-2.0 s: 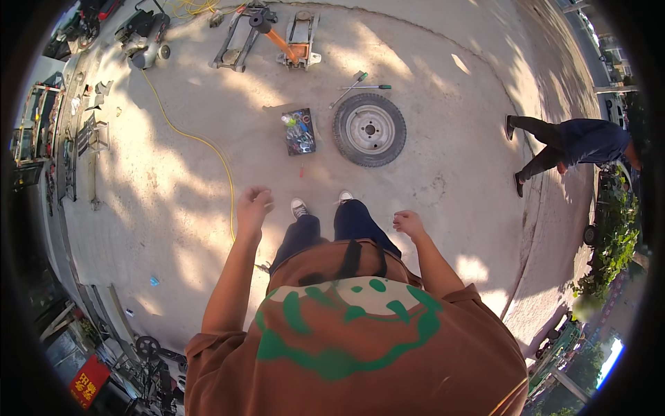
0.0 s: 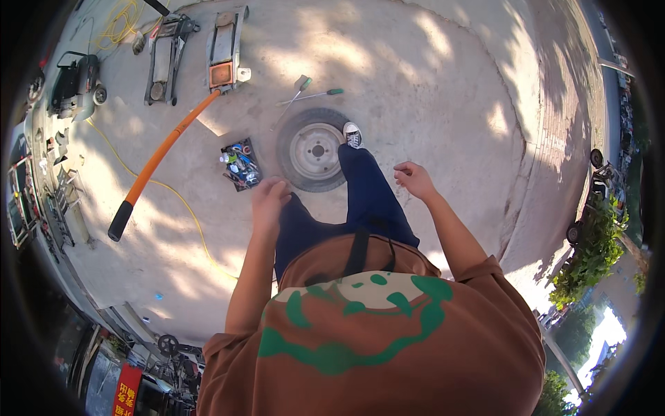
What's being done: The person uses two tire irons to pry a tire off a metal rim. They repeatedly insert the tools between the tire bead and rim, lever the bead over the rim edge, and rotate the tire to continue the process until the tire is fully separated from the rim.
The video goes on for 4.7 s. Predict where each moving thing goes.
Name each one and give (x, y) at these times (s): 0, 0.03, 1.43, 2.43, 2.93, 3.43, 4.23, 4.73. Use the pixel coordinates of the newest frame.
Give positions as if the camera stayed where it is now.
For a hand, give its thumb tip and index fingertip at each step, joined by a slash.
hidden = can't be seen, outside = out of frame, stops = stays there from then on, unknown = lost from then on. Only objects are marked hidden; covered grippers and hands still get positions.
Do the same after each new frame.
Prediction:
left hand: (279, 184)/(280, 183) (283, 181)/(285, 179) (236, 175)/(240, 172) (236, 185)/(240, 183) (296, 184)/(299, 183) (242, 189)/(246, 188) (293, 136)/(287, 130) (310, 131)/(303, 116)
right hand: (396, 173)/(395, 169) (397, 173)/(396, 169) (381, 173)/(380, 167) (372, 166)/(370, 161) (394, 145)/(391, 141) (357, 165)/(355, 162) (344, 102)/(342, 100) (339, 97)/(335, 90)

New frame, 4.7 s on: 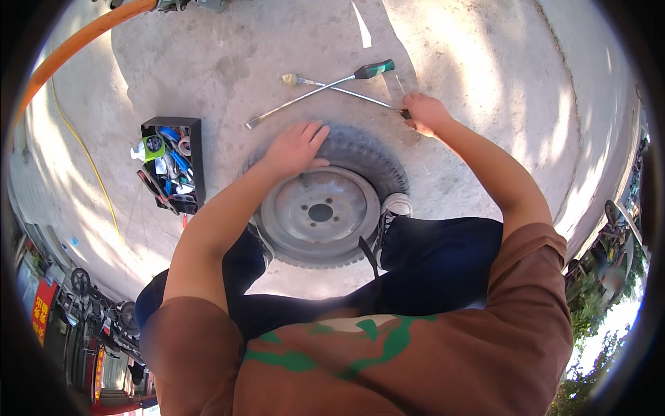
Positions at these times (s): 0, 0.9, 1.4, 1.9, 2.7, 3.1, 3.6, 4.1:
green-handled tire iron with wrapped tip: (355, 95) (415, 91) (436, 123) (402, 130) (360, 105) (345, 105) (341, 164) (326, 197)
left hand: (324, 163)/(326, 128) (327, 132)/(317, 128) (333, 128)/(319, 127) (334, 126)/(319, 126) (331, 121)/(321, 124) (332, 119)/(323, 123) stops
right hand: (408, 123)/(407, 106) (478, 126)/(485, 113) (519, 153)/(521, 134) (490, 145)/(488, 127) (430, 95)/(424, 93) (406, 90)/(403, 87) (426, 200)/(421, 182) (392, 254)/(390, 234)

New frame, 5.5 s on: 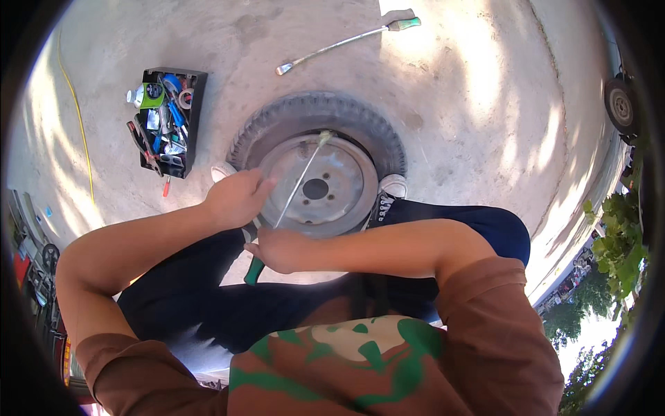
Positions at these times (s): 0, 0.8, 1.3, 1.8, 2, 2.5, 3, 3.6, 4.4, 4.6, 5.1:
green-handled tire iron with wrapped tip: (290, 199) (258, 177) (258, 170) (253, 158) (251, 155) (247, 165) (247, 166) (269, 165) (274, 180) (262, 165) (262, 151)
green-handled tire iron with bare tip: (348, 41) (348, 41) (350, 55) (454, 125) (454, 183) (442, 176) (438, 185) (377, 211) (324, 198) (318, 190) (303, 161)
left hand: (278, 179)/(265, 181) (234, 219)/(224, 208) (228, 207)/(220, 201) (214, 192)/(205, 191) (210, 189)/(196, 192) (207, 199)/(193, 201) (207, 196)/(192, 200) (238, 198)/(225, 203) (258, 214)/(246, 218) (242, 196)/(230, 196) (237, 177)/(228, 175)
right hand: (245, 246)/(262, 241) (322, 111)/(309, 106) (403, 49)/(393, 40) (486, 177)/(485, 165) (491, 213)/(485, 202) (478, 195)/(466, 185) (471, 222)/(451, 212) (363, 258)/(369, 255) (280, 236)/(294, 234) (278, 225)/(289, 225) (269, 166)/(259, 184)

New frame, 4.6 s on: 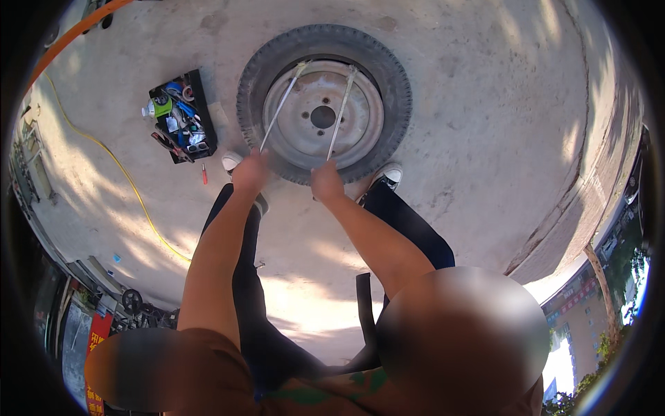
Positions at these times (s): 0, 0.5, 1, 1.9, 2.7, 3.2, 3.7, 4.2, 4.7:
green-handled tire iron with wrapped tip: (273, 120) (270, 109) (263, 92) (274, 91) (280, 112) (363, 88) (329, 132) (313, 129) (320, 135)
green-handled tire iron with bare tip: (337, 125) (307, 103) (298, 96) (289, 100) (298, 93) (295, 90) stops
left hand: (265, 151)/(257, 157) (257, 138)/(250, 141) (242, 124)/(235, 122) (252, 128)/(250, 118) (250, 130)/(249, 122) (250, 128)/(247, 118) (250, 127)/(246, 119) (251, 128)/(245, 120) (259, 117)/(242, 120)
right hand: (311, 170)/(323, 167) (279, 117)/(279, 137) (275, 99)/(276, 120) (249, 131)/(247, 122) (275, 155)/(269, 149) (384, 101)/(382, 93) (334, 174)/(336, 162) (327, 172)/(317, 162) (326, 185)/(330, 172)

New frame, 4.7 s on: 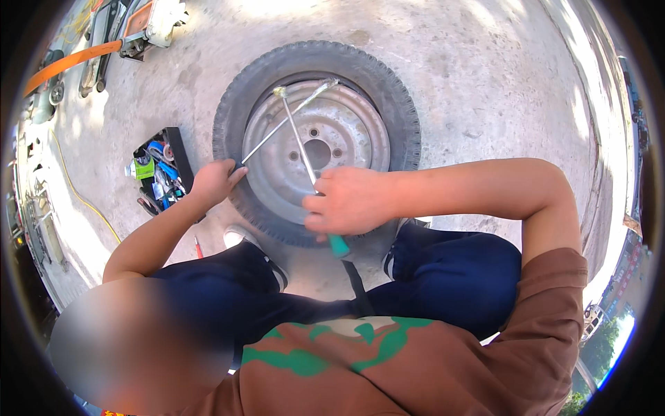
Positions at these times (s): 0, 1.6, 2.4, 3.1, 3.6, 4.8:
green-handled tire iron with wrapped tip: (308, 164) (237, 120) (245, 157) (339, 146) (333, 149) (293, 173)
green-handled tire iron with bare tip: (275, 130) (318, 89) (270, 139) (273, 131) (272, 128) (276, 107)
left hand: (246, 170)/(228, 177) (243, 179)/(230, 175) (255, 186)/(252, 182) (252, 167)/(243, 169) (270, 144)/(258, 128) (281, 118)/(273, 93)
right hand: (330, 232)/(332, 213) (187, 193)/(185, 189) (213, 225)/(212, 220) (385, 216)/(376, 216) (347, 178)/(333, 151) (283, 221)/(284, 226)

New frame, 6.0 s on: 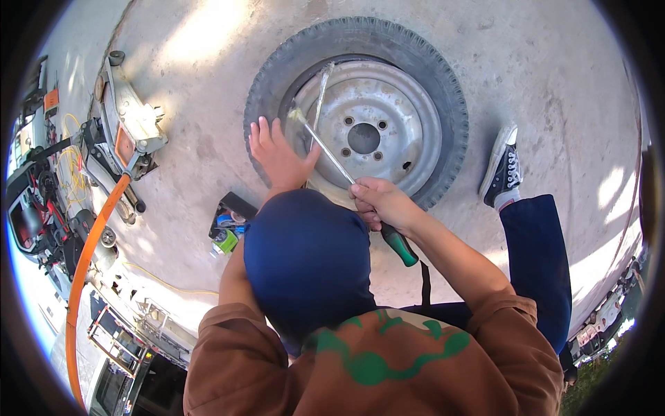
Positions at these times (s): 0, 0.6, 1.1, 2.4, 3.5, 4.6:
green-handled tire iron with wrapped tip: (347, 176) (324, 177) (339, 179) (502, 143) (491, 42) (478, 92)
left hand: (315, 140)/(276, 117) (317, 138)/(275, 117) (311, 145)/(275, 118) (276, 109)/(270, 87) (374, 68)/(389, 36) (380, 68)/(393, 38)
right hand: (351, 187)/(352, 201) (338, 218)/(341, 215) (358, 215)/(358, 222) (518, 168)/(504, 140) (542, 41)/(523, 38) (549, 137)/(522, 116)

